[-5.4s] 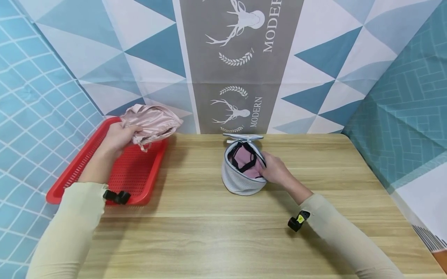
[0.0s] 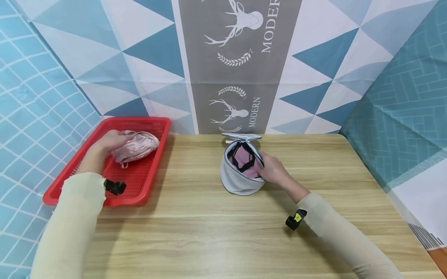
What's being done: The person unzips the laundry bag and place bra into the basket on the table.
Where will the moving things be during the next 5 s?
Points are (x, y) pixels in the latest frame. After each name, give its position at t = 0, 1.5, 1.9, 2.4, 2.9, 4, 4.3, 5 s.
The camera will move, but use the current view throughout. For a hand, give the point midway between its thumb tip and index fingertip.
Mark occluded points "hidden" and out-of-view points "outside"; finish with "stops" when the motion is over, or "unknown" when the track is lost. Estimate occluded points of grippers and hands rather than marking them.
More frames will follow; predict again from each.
left hand: (125, 137) (176, 132) (191, 139) (206, 146) (214, 151) (231, 159) (232, 160) (220, 162)

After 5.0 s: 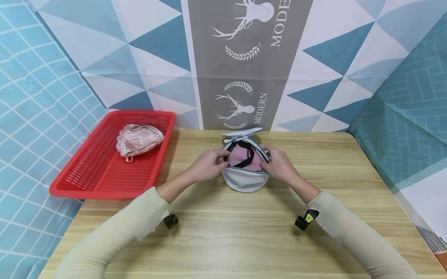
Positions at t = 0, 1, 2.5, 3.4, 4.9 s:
left hand: (225, 159) (228, 158) (227, 166) (226, 170) (231, 160)

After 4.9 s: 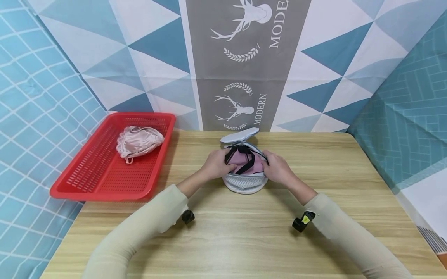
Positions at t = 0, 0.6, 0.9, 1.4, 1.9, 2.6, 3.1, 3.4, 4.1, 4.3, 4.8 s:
pink bra with black straps: (243, 160) (239, 160) (239, 158) (240, 157) (241, 158) (241, 160) (239, 158) (238, 156) (232, 158) stops
left hand: (231, 161) (224, 164) (224, 161) (222, 159) (227, 154) (229, 158) (223, 158) (221, 156) (215, 153) stops
right hand: (258, 161) (261, 161) (255, 159) (260, 155) (259, 162) (260, 168) (260, 170) (260, 170) (257, 164) (253, 163) (252, 171)

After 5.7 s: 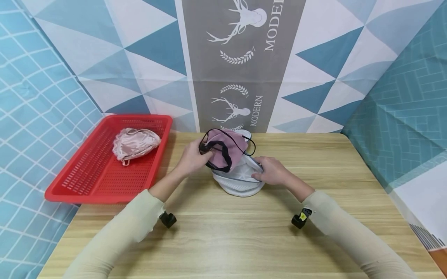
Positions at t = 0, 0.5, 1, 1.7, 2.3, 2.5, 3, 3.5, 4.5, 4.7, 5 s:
pink bra with black straps: (225, 150) (228, 151) (227, 149) (224, 149) (219, 147) (217, 147) (208, 142) (200, 139) (177, 131) (172, 131) (166, 130)
left hand: (207, 150) (209, 152) (208, 151) (206, 153) (202, 151) (199, 150) (192, 145) (183, 141) (161, 134) (156, 134) (149, 134)

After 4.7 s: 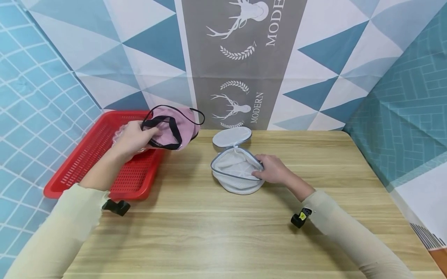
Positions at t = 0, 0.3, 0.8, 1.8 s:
pink bra with black straps: (171, 128) (165, 127) (153, 122) hidden
left hand: (155, 131) (148, 132) (137, 127) unknown

